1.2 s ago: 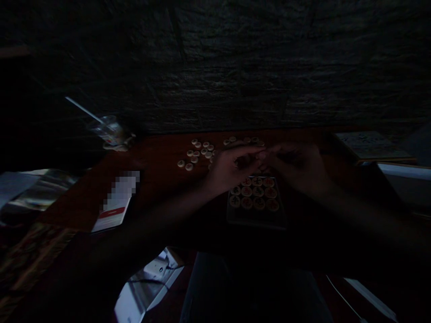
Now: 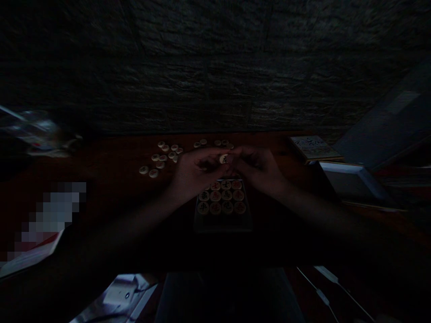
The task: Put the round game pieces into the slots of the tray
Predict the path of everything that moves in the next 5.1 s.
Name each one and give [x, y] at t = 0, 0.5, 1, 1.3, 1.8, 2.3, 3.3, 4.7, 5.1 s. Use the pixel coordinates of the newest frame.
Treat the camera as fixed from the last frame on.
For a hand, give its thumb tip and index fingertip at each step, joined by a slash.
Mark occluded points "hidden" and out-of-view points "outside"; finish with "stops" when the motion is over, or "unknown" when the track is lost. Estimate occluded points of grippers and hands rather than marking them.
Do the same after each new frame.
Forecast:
round wooden chess piece: [224, 159] [226, 161] [228, 159] [228, 157] [227, 163] [232, 161] [227, 155] stops
left hand: [229, 166]/[233, 153] [232, 167]/[235, 154] [226, 158]/[232, 153] [226, 163]/[234, 152] [227, 160]/[233, 153] [234, 173]/[237, 155] [227, 158]/[232, 147] [233, 164]/[234, 148] [228, 159]/[230, 148]
right hand: [225, 159]/[225, 164] [225, 160]/[229, 166] [223, 169]/[227, 163] [225, 161]/[226, 163] [226, 159]/[227, 164] [222, 167]/[231, 166] [227, 160]/[224, 158] [229, 163]/[226, 158] [228, 158]/[223, 159]

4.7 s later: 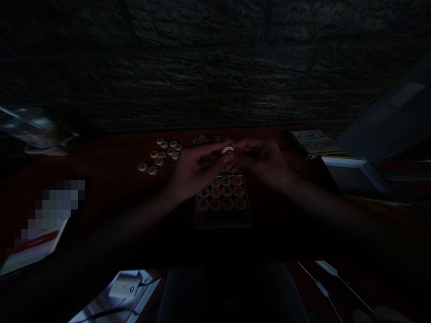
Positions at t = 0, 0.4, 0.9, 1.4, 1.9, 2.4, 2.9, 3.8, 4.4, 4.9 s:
left hand: [233, 159]/[234, 143] [228, 154]/[230, 143] [231, 165]/[236, 154] [234, 165]/[239, 152] [225, 153]/[232, 147] [231, 162]/[236, 149] [226, 152]/[231, 145] [231, 153]/[229, 147] [231, 153]/[224, 145] [232, 157]/[229, 141]
right hand: [229, 158]/[226, 153] [228, 152]/[223, 155] [224, 157]/[230, 160] [226, 154]/[230, 160] [225, 161]/[226, 158] [226, 156]/[229, 160] [230, 148]/[227, 159] [225, 163]/[224, 150] [226, 162]/[219, 146] [228, 152]/[227, 147]

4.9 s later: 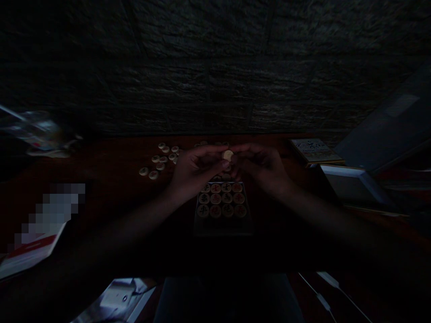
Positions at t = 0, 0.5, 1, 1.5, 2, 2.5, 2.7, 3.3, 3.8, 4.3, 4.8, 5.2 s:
round wooden chess piece: [228, 155] [229, 158] [230, 166] [229, 161] [227, 163] [226, 158] [228, 158] [227, 158] [230, 159] [231, 161] [234, 161] [227, 161]
left hand: [232, 164]/[230, 149] [232, 165]/[233, 153] [231, 160]/[232, 158] [235, 170]/[235, 157] [231, 163]/[233, 154] [228, 158]/[229, 152] [230, 157]/[231, 152] [227, 156]/[231, 152] [232, 160]/[229, 153] [232, 162]/[230, 147] [231, 157]/[232, 154] [224, 152]/[226, 153]
right hand: [229, 160]/[228, 155] [228, 163]/[229, 158] [228, 159]/[229, 167] [225, 169]/[225, 163] [229, 157]/[225, 165] [228, 163]/[224, 155] [229, 165]/[223, 156] [228, 168]/[224, 154] [227, 171]/[223, 157] [230, 156]/[225, 158] [229, 168]/[221, 155] [228, 173]/[220, 156]

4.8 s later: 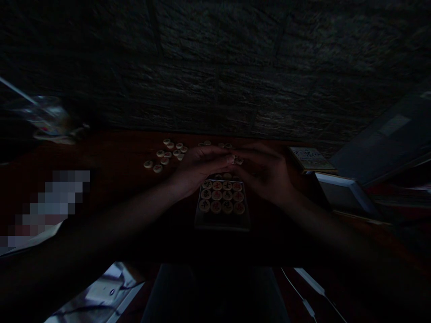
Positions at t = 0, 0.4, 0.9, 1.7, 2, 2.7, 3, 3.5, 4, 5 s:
round wooden chess piece: [237, 161] [231, 160] hidden hidden hidden [204, 217] stops
round wooden chess piece: hidden hidden hidden hidden hidden [228, 167] [228, 168] [228, 167] [227, 165] [225, 156]
left hand: [235, 157]/[236, 154] [230, 151]/[230, 152] [225, 151]/[228, 165] [226, 152]/[228, 166] [228, 152]/[228, 166] [209, 149]/[215, 152] [210, 150]/[215, 153] [216, 152]/[219, 156] [231, 161]/[226, 156] [229, 156]/[227, 151]
right hand: [232, 167]/[226, 154] [231, 171]/[226, 155] [212, 222]/[204, 221] [223, 230]/[213, 236] [222, 236]/[202, 234] [243, 162]/[234, 157] [229, 170]/[224, 169] [233, 166]/[233, 163] [227, 177]/[222, 160] [232, 166]/[227, 156]

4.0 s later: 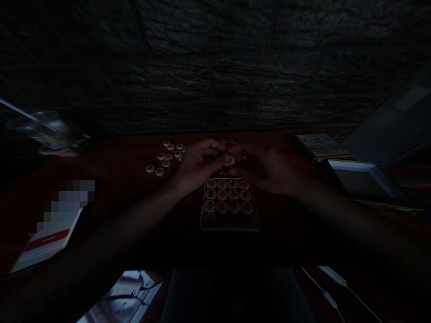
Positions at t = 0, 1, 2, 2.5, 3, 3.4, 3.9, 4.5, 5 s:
round wooden chess piece: [230, 161] [227, 152] [234, 157] [233, 157] [234, 162] [236, 156] stops
left hand: [234, 157]/[229, 152] [231, 152]/[229, 147] [240, 167]/[239, 153] [240, 166]/[240, 150] [238, 158]/[240, 155] [242, 170]/[243, 150] [243, 169]/[241, 151] [239, 155]/[235, 153] [240, 156]/[234, 155]
right hand: [232, 174]/[224, 157] [235, 163]/[229, 152] [232, 161]/[233, 163] [233, 157]/[230, 162] [233, 157]/[232, 165] [231, 163]/[232, 161] [233, 158]/[232, 162] [230, 165]/[231, 156] [231, 167]/[232, 157]

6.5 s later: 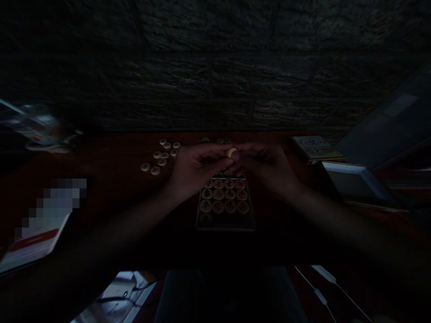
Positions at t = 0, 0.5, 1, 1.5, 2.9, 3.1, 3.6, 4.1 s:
round wooden chess piece: [232, 153] [233, 161] [230, 157] [232, 161] [231, 156] [232, 158] [218, 186] hidden
left hand: [236, 161]/[235, 147] [237, 168]/[236, 156] [233, 153]/[229, 153] [239, 167]/[234, 157] [235, 157]/[233, 153] [235, 159]/[231, 156] [216, 142]/[220, 151] [220, 145]/[223, 152]
right hand: [232, 156]/[228, 151] [231, 159]/[230, 160] [229, 166]/[227, 154] [232, 157]/[229, 159] [229, 167]/[228, 153] [229, 168]/[226, 156] [221, 193]/[218, 183] [211, 224]/[206, 219]

